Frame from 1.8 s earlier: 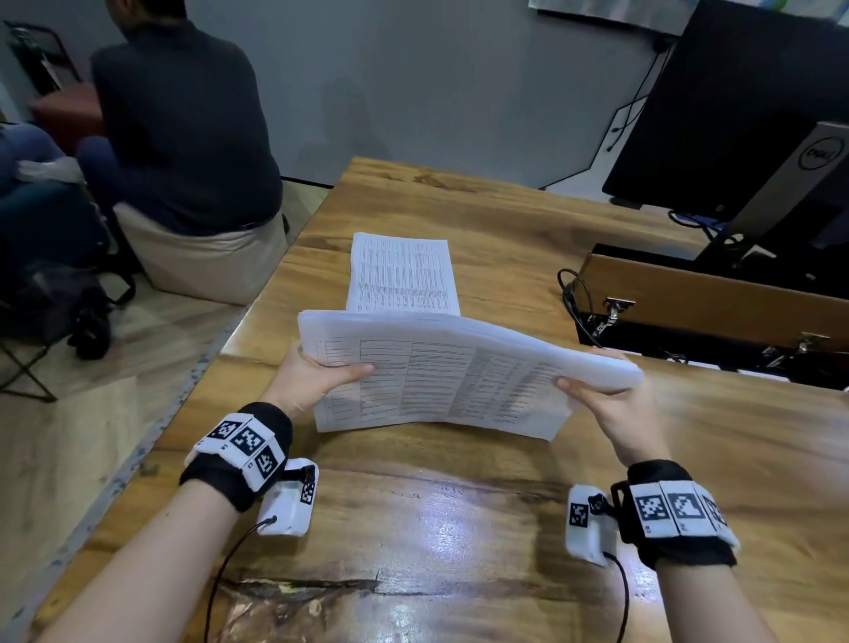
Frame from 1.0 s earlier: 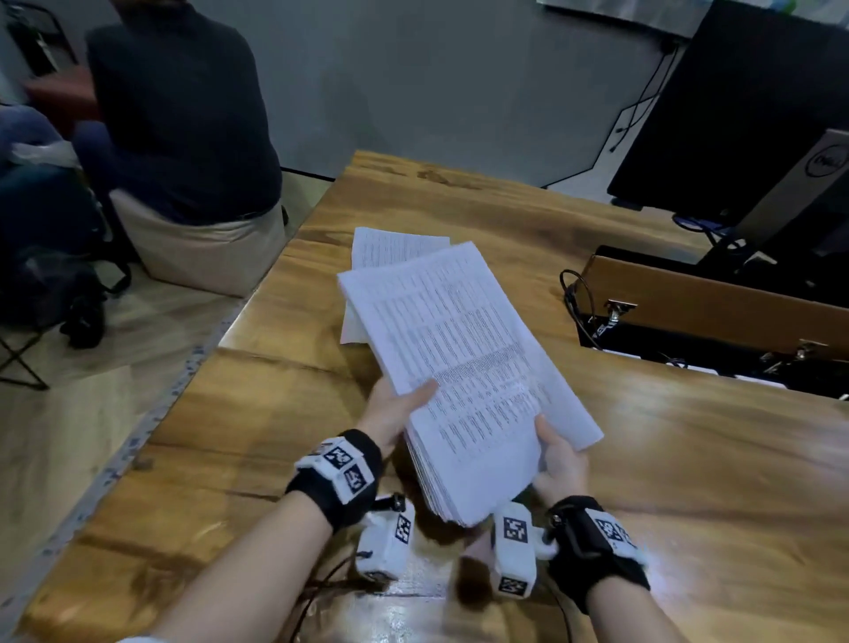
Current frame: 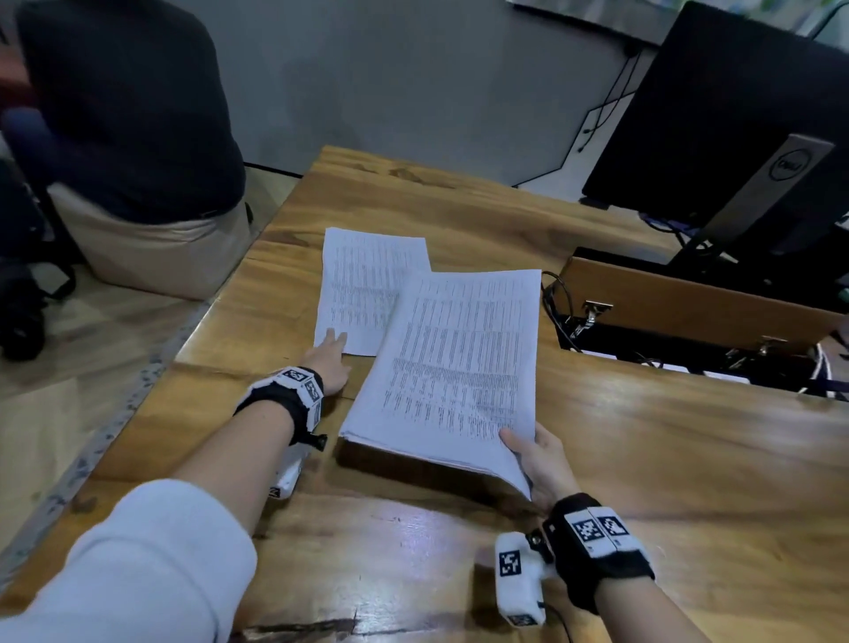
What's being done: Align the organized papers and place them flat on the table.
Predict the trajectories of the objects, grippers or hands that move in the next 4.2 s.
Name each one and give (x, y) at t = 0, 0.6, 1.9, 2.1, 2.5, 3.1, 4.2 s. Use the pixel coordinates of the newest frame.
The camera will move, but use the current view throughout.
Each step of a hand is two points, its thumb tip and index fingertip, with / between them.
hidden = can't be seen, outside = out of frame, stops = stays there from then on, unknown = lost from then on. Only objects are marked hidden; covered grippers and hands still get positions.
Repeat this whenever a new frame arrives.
stack of printed papers: (458, 365) (434, 382) (444, 425) (441, 413) (465, 306) (452, 345) (458, 339)
single printed sheet: (371, 289) (436, 524) hidden hidden hidden hidden hidden
left hand: (348, 366)/(342, 332) (341, 445)/(345, 454) (406, 411)/(437, 436) (385, 384)/(385, 368) (383, 323)/(371, 293) (388, 309)/(369, 269) (401, 327)/(396, 294)
right hand: (500, 430)/(499, 418) (482, 426)/(480, 415) (508, 416)/(496, 352) (515, 416)/(515, 363) (512, 370)/(539, 327) (525, 352)/(541, 317) (523, 339)/(542, 308)

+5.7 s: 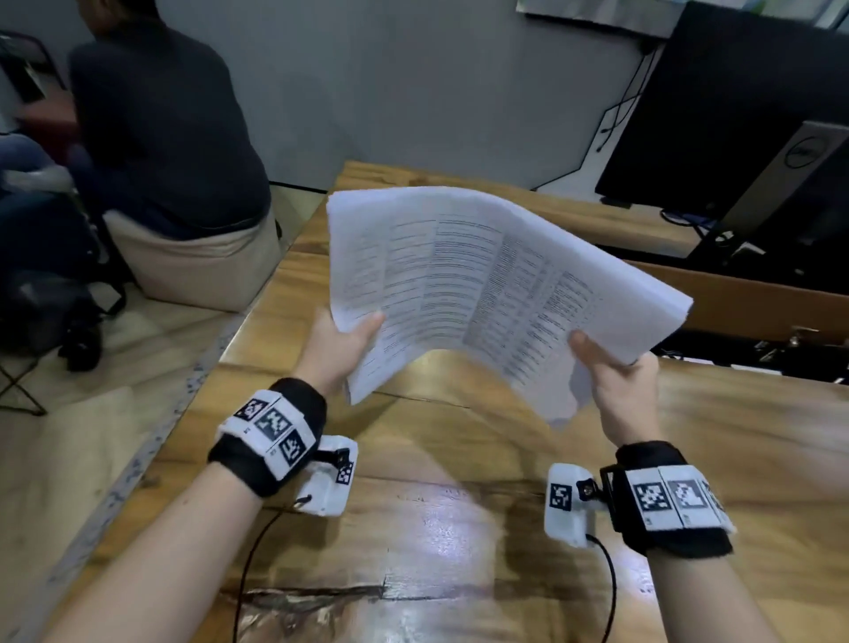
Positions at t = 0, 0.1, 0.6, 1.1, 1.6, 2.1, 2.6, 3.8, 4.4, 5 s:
stack of printed papers: (480, 285) (475, 306) (459, 363) (452, 372) (450, 375) (449, 373) (442, 341) (478, 313) (467, 335) (460, 340)
left hand: (383, 313)/(375, 299) (386, 325)/(359, 320) (368, 337)/(361, 327) (374, 331)/(377, 312) (370, 336)/(356, 334) (373, 349)/(362, 328) (419, 285)/(416, 272) (426, 232)/(449, 181) (417, 277)/(409, 239) (399, 299)/(405, 283)
right hand: (570, 340)/(580, 324) (564, 356)/(572, 341) (552, 363)/(559, 349) (573, 333)/(572, 342) (570, 346)/(574, 343) (554, 356)/(562, 354) (466, 312)/(467, 309) (549, 277)/(565, 258) (555, 257)/(562, 244) (517, 341)/(519, 316)

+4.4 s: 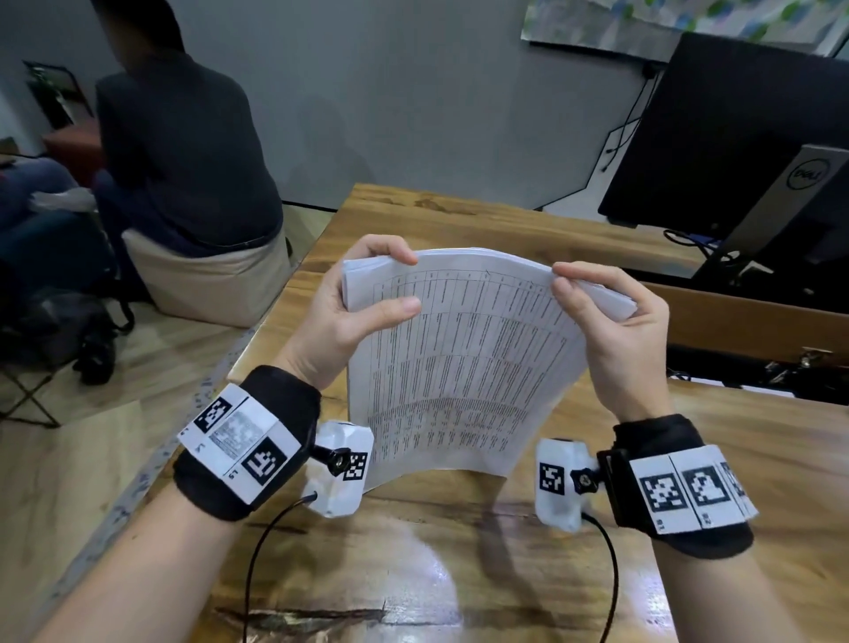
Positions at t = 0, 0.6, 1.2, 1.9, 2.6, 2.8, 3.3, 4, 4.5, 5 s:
stack of printed papers: (464, 358) (460, 362) (461, 359) (445, 371) (440, 367) (446, 359) (447, 349) stops
left hand: (416, 303)/(408, 265) (399, 323)/(406, 306) (405, 429)/(402, 402) (410, 423)/(401, 414) (378, 420)/(384, 418) (384, 410)/(391, 410) (380, 404)/(382, 403) (380, 398)/(378, 400) (372, 380)/(382, 407) (369, 373)/(376, 401)
right hand: (551, 282)/(557, 271) (516, 363)/(518, 338) (481, 436)/(489, 411) (491, 440)/(492, 448) (493, 404)/(493, 423) (507, 400)/(499, 414) (516, 418)/(498, 422) (522, 413)/(515, 411) (521, 417)/(510, 411) (523, 419)/(515, 419)

